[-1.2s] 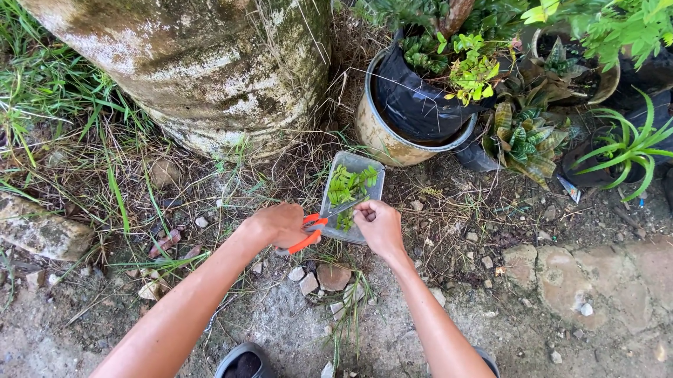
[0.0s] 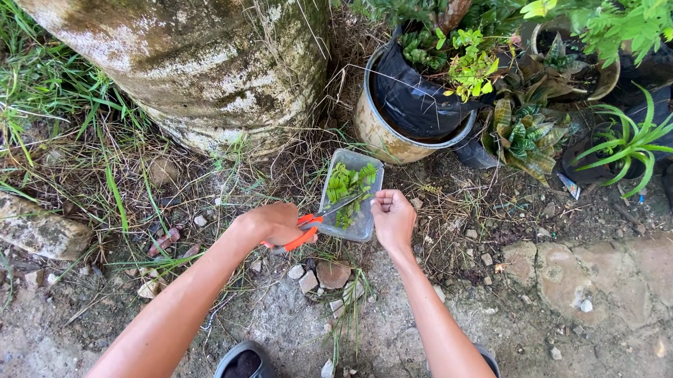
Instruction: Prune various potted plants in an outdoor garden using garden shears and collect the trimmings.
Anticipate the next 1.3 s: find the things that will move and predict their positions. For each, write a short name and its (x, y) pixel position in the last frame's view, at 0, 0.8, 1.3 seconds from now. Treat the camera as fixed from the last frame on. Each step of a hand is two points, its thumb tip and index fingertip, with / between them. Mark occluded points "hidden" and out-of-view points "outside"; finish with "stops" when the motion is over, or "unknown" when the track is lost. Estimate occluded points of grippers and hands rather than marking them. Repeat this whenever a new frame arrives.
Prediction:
right hand: (374, 203)/(377, 197) (353, 211)/(361, 208) (351, 210)/(358, 208)

